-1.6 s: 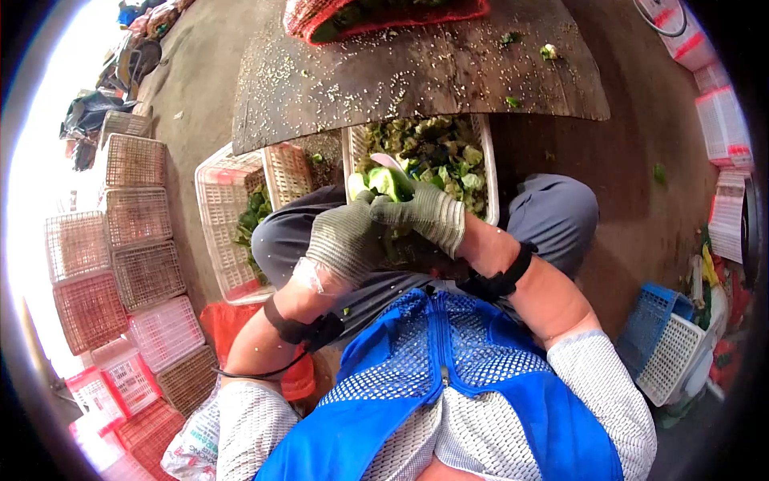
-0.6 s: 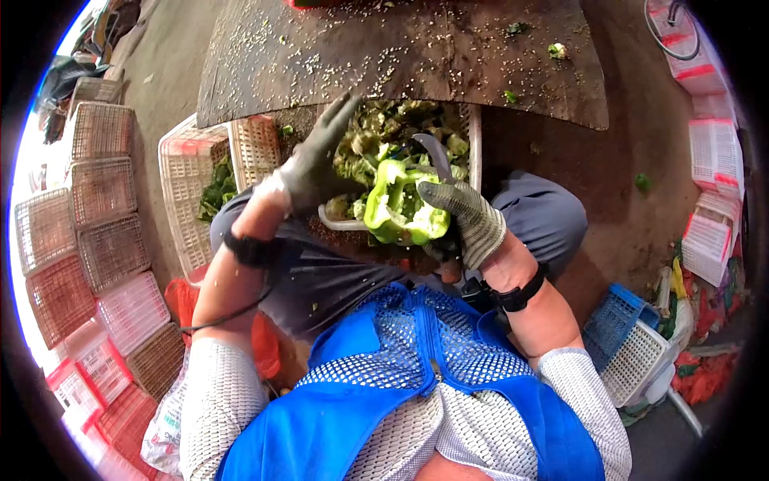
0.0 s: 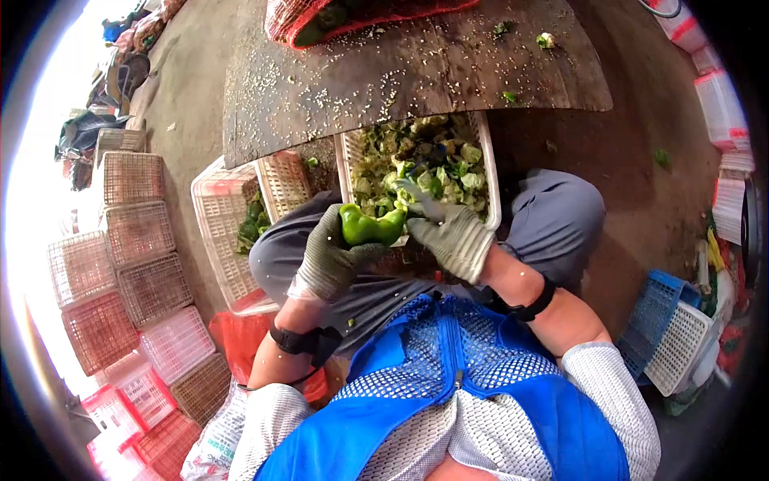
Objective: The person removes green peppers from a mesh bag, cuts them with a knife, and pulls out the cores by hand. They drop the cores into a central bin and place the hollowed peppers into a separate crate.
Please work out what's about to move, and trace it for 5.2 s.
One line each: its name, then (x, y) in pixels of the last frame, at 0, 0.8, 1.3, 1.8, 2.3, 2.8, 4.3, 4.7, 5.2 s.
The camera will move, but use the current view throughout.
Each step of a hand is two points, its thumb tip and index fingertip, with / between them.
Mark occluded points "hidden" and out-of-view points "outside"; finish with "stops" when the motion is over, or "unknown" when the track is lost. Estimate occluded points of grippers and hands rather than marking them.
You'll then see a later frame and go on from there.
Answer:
curved knife: (423, 201) (413, 215) (426, 187) (427, 124) (454, 104) (464, 90) (442, 192) (444, 218) (441, 209)
green bell pepper: (371, 226) (209, 263) hidden hidden hidden hidden hidden hidden hidden
green bell pepper with long stem: hidden hidden hidden hidden hidden (373, 49) (385, 204) (421, 236) (428, 238)
left hand: (385, 245)/(366, 219) (194, 267)/(201, 244) (401, 288)/(406, 273) (393, 131)/(399, 116) outside (388, 58)/(369, 37) (374, 194)/(379, 176) (413, 218)/(418, 197) (402, 222)/(445, 216)
right hand: (410, 223)/(401, 189) (404, 230)/(412, 237) (393, 207)/(394, 208) (415, 150)/(405, 146) (439, 115)/(432, 121) (451, 104)/(439, 106) (419, 236)/(423, 184) (416, 271)/(419, 198) (434, 266)/(424, 203)

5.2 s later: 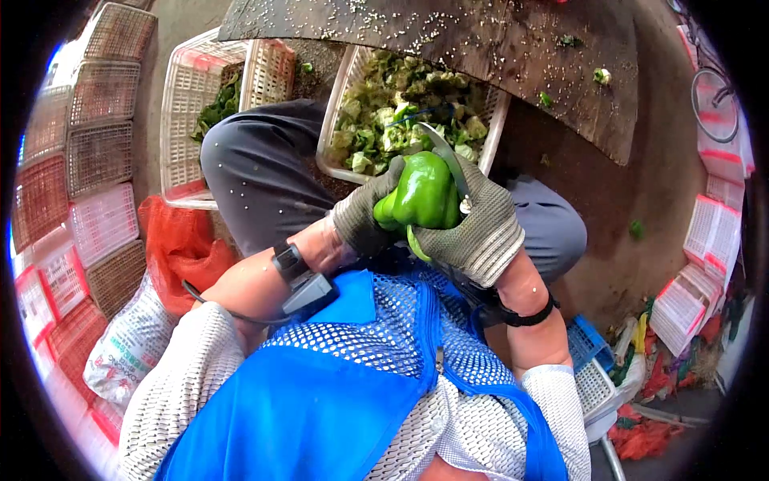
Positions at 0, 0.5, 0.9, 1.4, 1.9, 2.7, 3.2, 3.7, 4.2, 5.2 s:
curved knife: (453, 168) (473, 114) (477, 76) (520, 115) (550, 114) (429, 142) (443, 156) (433, 175) (572, 156) (442, 82)
green bell pepper with long stem: (421, 192) (412, 141) (412, 97) (459, 147) (495, 126) (397, 169) (404, 201) (407, 233) (498, 231) hidden
broken green pepper piece: hidden hidden hidden (315, 68) (406, 5) stops
left hand: (399, 163)/(442, 177) (415, 134)/(411, 104) (350, 41)/(400, 58) (256, 26)/(322, 33) (433, 80)/(463, 26) (416, 211)/(426, 186) (414, 256)/(445, 208) (413, 303)/(440, 257) (403, 241)/(422, 170) (221, 66)/(222, 61)
right hand: (416, 227)/(437, 154) (412, 164)/(423, 122) (385, 123)/(434, 70) (475, 151)/(449, 122) (499, 138)/(479, 110) (384, 177)/(392, 156) (384, 225)/(424, 116) (374, 261)/(391, 184) (538, 226)/(488, 143) (399, 106)/(389, 107)

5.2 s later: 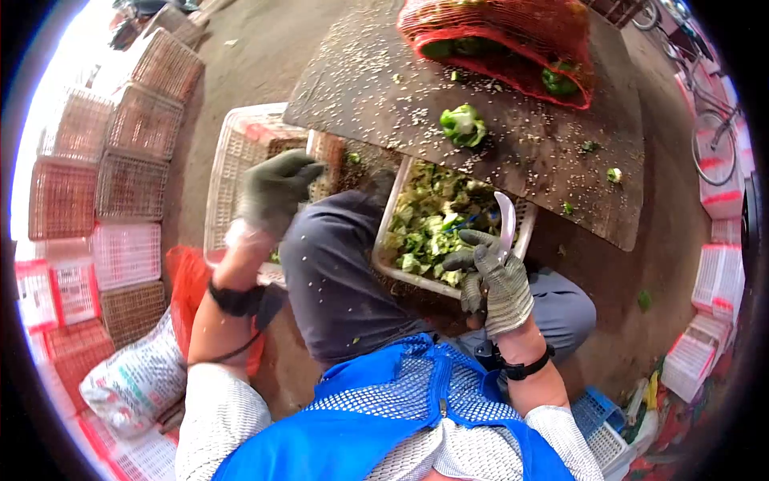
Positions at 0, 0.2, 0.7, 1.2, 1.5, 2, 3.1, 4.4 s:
curved knife: (507, 226) (524, 225) (539, 214) (560, 232) (564, 242) (568, 259) (562, 220) hidden
broken green pepper piece: (463, 125) (470, 125) (456, 122) (440, 111) (460, 108) (422, 81) hidden hidden
green bell pepper: (559, 82) (559, 82) (559, 82) (559, 82) (559, 82) (559, 82) (560, 79) (538, 284)
left hand: (316, 172)/(315, 166) (457, 129)/(466, 117) (467, 143)/(464, 127) (451, 88)/(455, 100) (489, 134)/(490, 130) (418, 104)/(415, 95) (556, 89)/(554, 72) (523, 326)/(542, 234)
right hand: (479, 248)/(462, 238) (498, 242)/(484, 235) (521, 224)/(510, 216) (540, 238)/(531, 226) (543, 252)/(534, 240) (543, 266)/(533, 257) (542, 225)/(534, 219) (473, 306)/(475, 289)

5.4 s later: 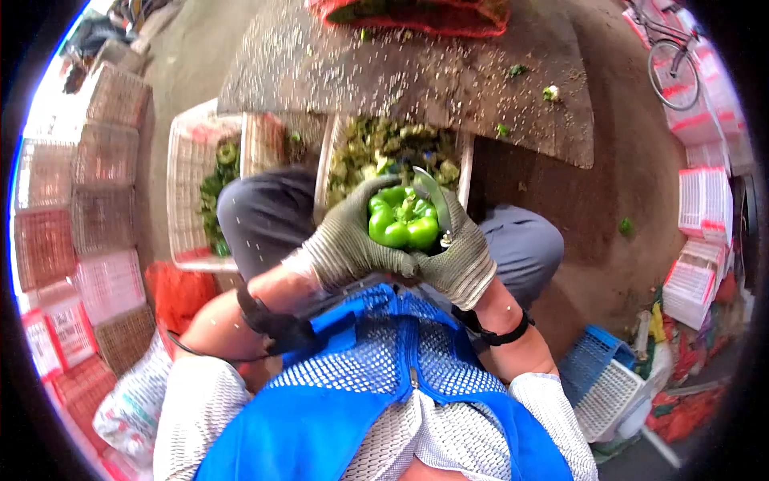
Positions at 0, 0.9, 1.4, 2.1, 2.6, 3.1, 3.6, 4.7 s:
curved knife: (439, 204) (483, 176) (197, 146) (341, 143) (397, 162) (403, 148) (372, 155) (458, 172)
green bell pepper: (402, 219) (306, 245) (193, 261) (290, 190) (373, 216) (393, 221) (378, 191) (431, 207)
left hand: (417, 272)/(401, 181) (282, 267)/(337, 224) (207, 290)/(203, 227) (276, 223)/(289, 183) (353, 238)/(360, 196) (394, 239)/(378, 199) (369, 234)/(364, 200) (385, 210)/(385, 189)
right hand: (390, 257)/(418, 186) (445, 208)/(439, 184) (172, 190)/(191, 156) (305, 190)/(321, 125) (365, 199)/(355, 176) (369, 175)/(365, 176) (337, 209)/(357, 138) (426, 221)/(434, 151)

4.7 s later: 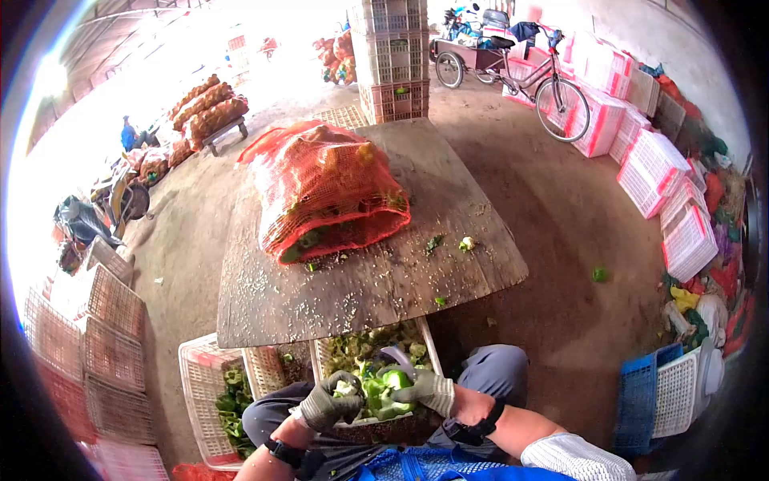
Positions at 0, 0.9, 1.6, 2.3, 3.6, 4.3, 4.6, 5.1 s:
curved knife: (402, 360) (390, 351) (412, 355) (417, 346) (383, 324) (384, 308) (375, 306) (390, 320)
green bell pepper: (387, 391) (374, 387) (391, 387) (393, 375) hidden hidden hidden hidden
large green bell pepper: hidden hidden hidden hidden hidden hidden (352, 241) (332, 269)
left hand: (363, 401)/(359, 388) (357, 372)/(357, 371) (356, 368)/(357, 371) (377, 399)/(362, 361) (321, 247)/(326, 243) (311, 213)/(313, 203) (359, 237)/(354, 233) (343, 274)/(341, 251)
right hand: (391, 399)/(383, 351) (376, 394)/(381, 352) (396, 385)/(390, 364) (400, 371)/(391, 355) (364, 340)/(359, 339) (369, 323)/(363, 324) (362, 322)/(361, 329) (376, 338)/(372, 337)

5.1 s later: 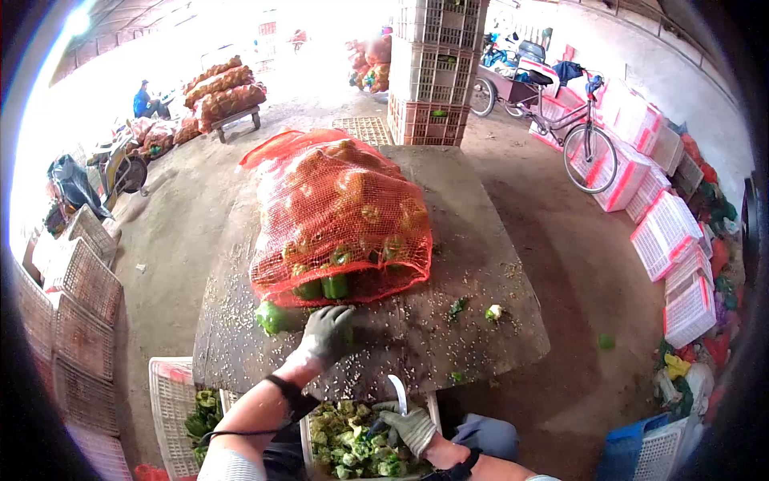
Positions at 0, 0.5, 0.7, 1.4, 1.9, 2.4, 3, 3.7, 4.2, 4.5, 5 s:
curved knife: (401, 396) (459, 420) (436, 432) outside hidden hidden outside outside outside outside outside
large green bell pepper: (340, 329) (356, 400) (379, 473) outside outside outside outside outside outside outside outside
left hand: (352, 337)/(354, 310) (358, 411)/(353, 372) outside/(368, 440) outside/(275, 461) outside outside/(276, 453) outside/(319, 462) outside/(334, 464) outside outside outside
right hand: (383, 415)/(377, 411) (429, 439)/(422, 432) (409, 449)/(400, 440) outside outside outside outside/(378, 465) outside/(369, 476) outside outside outside

